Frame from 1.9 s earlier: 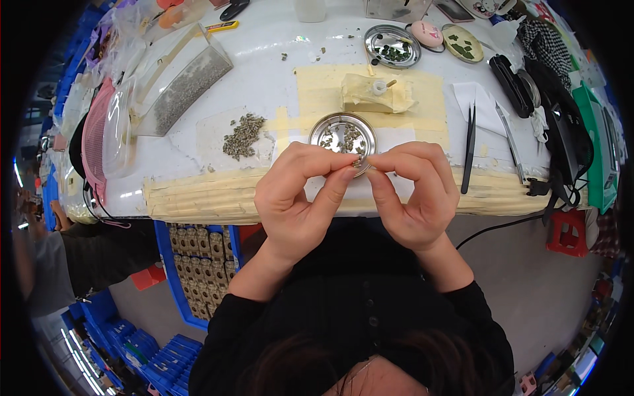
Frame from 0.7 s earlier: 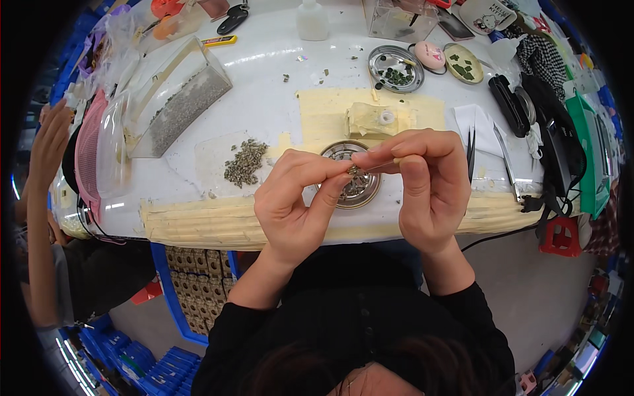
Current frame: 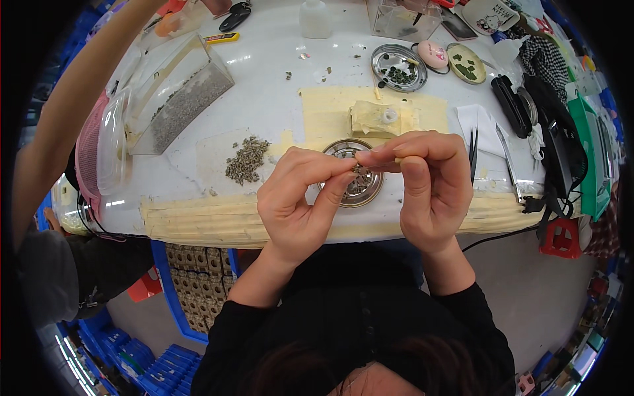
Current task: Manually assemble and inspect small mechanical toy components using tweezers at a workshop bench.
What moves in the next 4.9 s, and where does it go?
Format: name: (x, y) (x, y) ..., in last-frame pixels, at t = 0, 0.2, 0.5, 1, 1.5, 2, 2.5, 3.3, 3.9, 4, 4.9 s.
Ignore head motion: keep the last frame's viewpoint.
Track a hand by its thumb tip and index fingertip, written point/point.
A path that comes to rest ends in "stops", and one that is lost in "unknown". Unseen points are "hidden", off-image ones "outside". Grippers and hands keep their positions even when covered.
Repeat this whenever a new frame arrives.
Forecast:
needle applicator with yellowish handle: (384, 164) (384, 164) (401, 158) (399, 114) stops
right hand: (407, 160)/(398, 144) (405, 159)/(399, 144) (428, 151)/(417, 138) (406, 116)/(411, 100) (366, 177)/(355, 173) (366, 182)/(367, 173) (364, 191)/(356, 168) (374, 186)/(357, 172) (368, 196)/(357, 163) (373, 197)/(363, 164) (368, 202)/(364, 169)

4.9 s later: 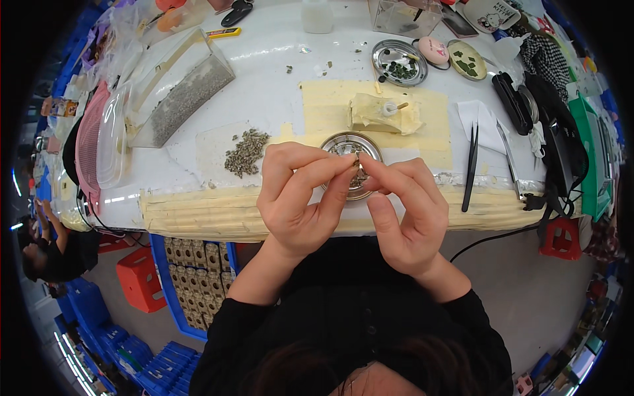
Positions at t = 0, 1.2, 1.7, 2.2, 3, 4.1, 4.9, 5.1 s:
small metal component: (358, 162) (362, 166) (362, 166) (357, 162) (358, 166) (365, 164) (366, 164) (372, 172)
left hand: (349, 166)/(349, 156) (353, 168)/(353, 158) (353, 169)/(353, 160) (349, 166)/(349, 155) (351, 169)/(353, 157) (355, 170)/(356, 159) (356, 172)/(358, 161) (360, 174)/(365, 165)
right hand: (368, 194)/(365, 160) (382, 191)/(373, 164) (368, 190)/(362, 163) (367, 191)/(364, 158) (370, 195)/(369, 168) (370, 181)/(372, 159) stops

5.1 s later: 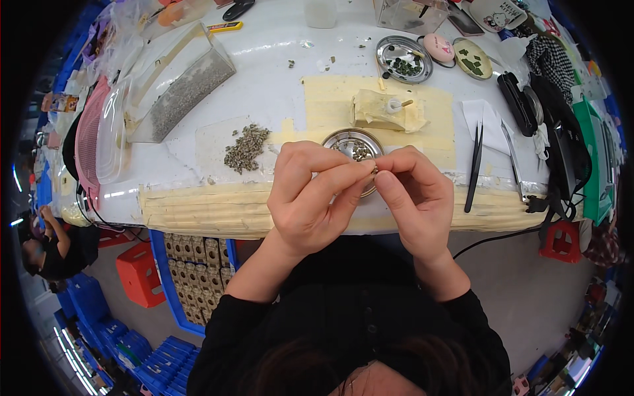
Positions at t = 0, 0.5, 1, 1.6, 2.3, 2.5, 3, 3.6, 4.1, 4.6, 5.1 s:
small metal component: (374, 170) (365, 162) stops

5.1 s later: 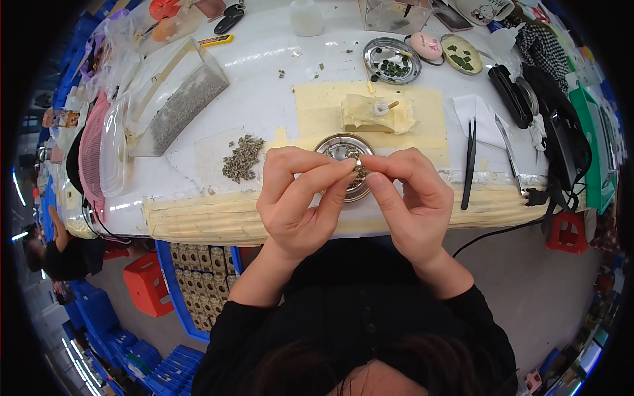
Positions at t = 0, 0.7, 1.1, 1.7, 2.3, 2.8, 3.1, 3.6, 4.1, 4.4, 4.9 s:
small metal component: hidden hidden hidden hidden hidden hidden hidden (357, 177) (367, 187) (373, 193) (371, 195)
left hand: (347, 172)/(348, 164) (348, 173)/(347, 162) (346, 170)/(344, 160) (313, 158)/(312, 147) (261, 144)/(256, 139) (262, 150)/(260, 138) (308, 168)/(324, 148) (335, 176)/(355, 160) (359, 197)/(360, 176) (362, 203)/(363, 186) (361, 203)/(364, 182)
right hand: (365, 179)/(363, 158) (362, 181)/(359, 161) (374, 177)/(371, 154) (422, 179)/(416, 162) (426, 185)/(419, 171) (411, 190)/(406, 178) (380, 200)/(378, 183) (366, 185)/(371, 178) (372, 195)/(373, 184) (377, 196)/(368, 188) (377, 196)/(368, 189)

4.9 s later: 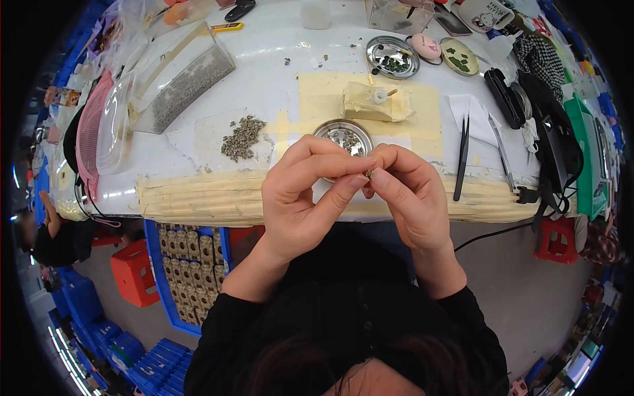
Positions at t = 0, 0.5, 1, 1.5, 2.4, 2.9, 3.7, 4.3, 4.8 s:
needle applicator with yellowish handle: (389, 94) (389, 94) (389, 94) (389, 94) (389, 94) (389, 94) (389, 94) (381, 126) (378, 128)
small metal component: (369, 174) (364, 172) (363, 174) (365, 177) (361, 224) (361, 222) (353, 129) (354, 139) (355, 140)
left hand: (358, 182)/(363, 161) (353, 177)/(356, 162) (354, 177)/(353, 167) (356, 183)/(353, 173) (355, 232)/(352, 223) (354, 232)/(359, 217) (344, 140)/(344, 127) (343, 147)/(342, 132) (344, 148)/(343, 134)
right hand: (374, 175)/(366, 168) (374, 171)/(382, 167) (374, 175)/(380, 167) (366, 183)/(368, 178) (371, 227)/(368, 216) (370, 227)/(371, 216) (400, 107)/(404, 90) (402, 118)/(398, 110) (402, 121)/(393, 111)

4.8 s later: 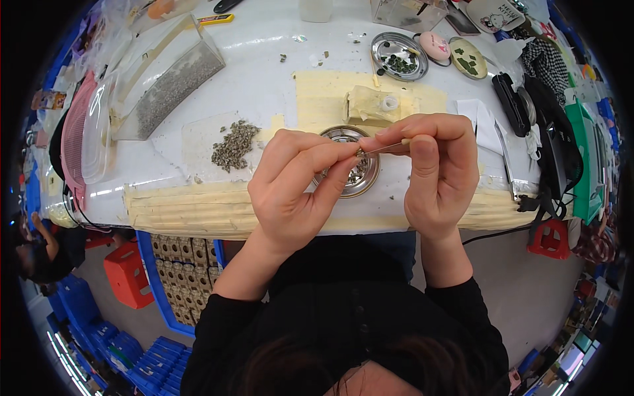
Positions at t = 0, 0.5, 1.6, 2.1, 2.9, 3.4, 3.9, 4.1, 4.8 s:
needle applicator with yellowish handle: (390, 146) (389, 145) (401, 102) stops
small metal component: (361, 152) (361, 153) (357, 156) (353, 155) (358, 159) (359, 158) (367, 167) stops
left hand: (347, 160)/(349, 146) (349, 160)/(350, 146) (342, 161)/(347, 146) (341, 162)/(345, 147) (345, 164)/(350, 152) (346, 164)/(351, 152) (353, 172)/(362, 159) (353, 168)/(362, 157) (353, 172)/(355, 163)
right hand: (418, 139)/(407, 126) (416, 138)/(408, 125) (372, 162)/(361, 152) (361, 174)/(359, 153) (361, 174)/(364, 150) (371, 169)/(367, 150) (373, 172)/(364, 162) (372, 170)/(368, 159) (372, 176)/(367, 163)

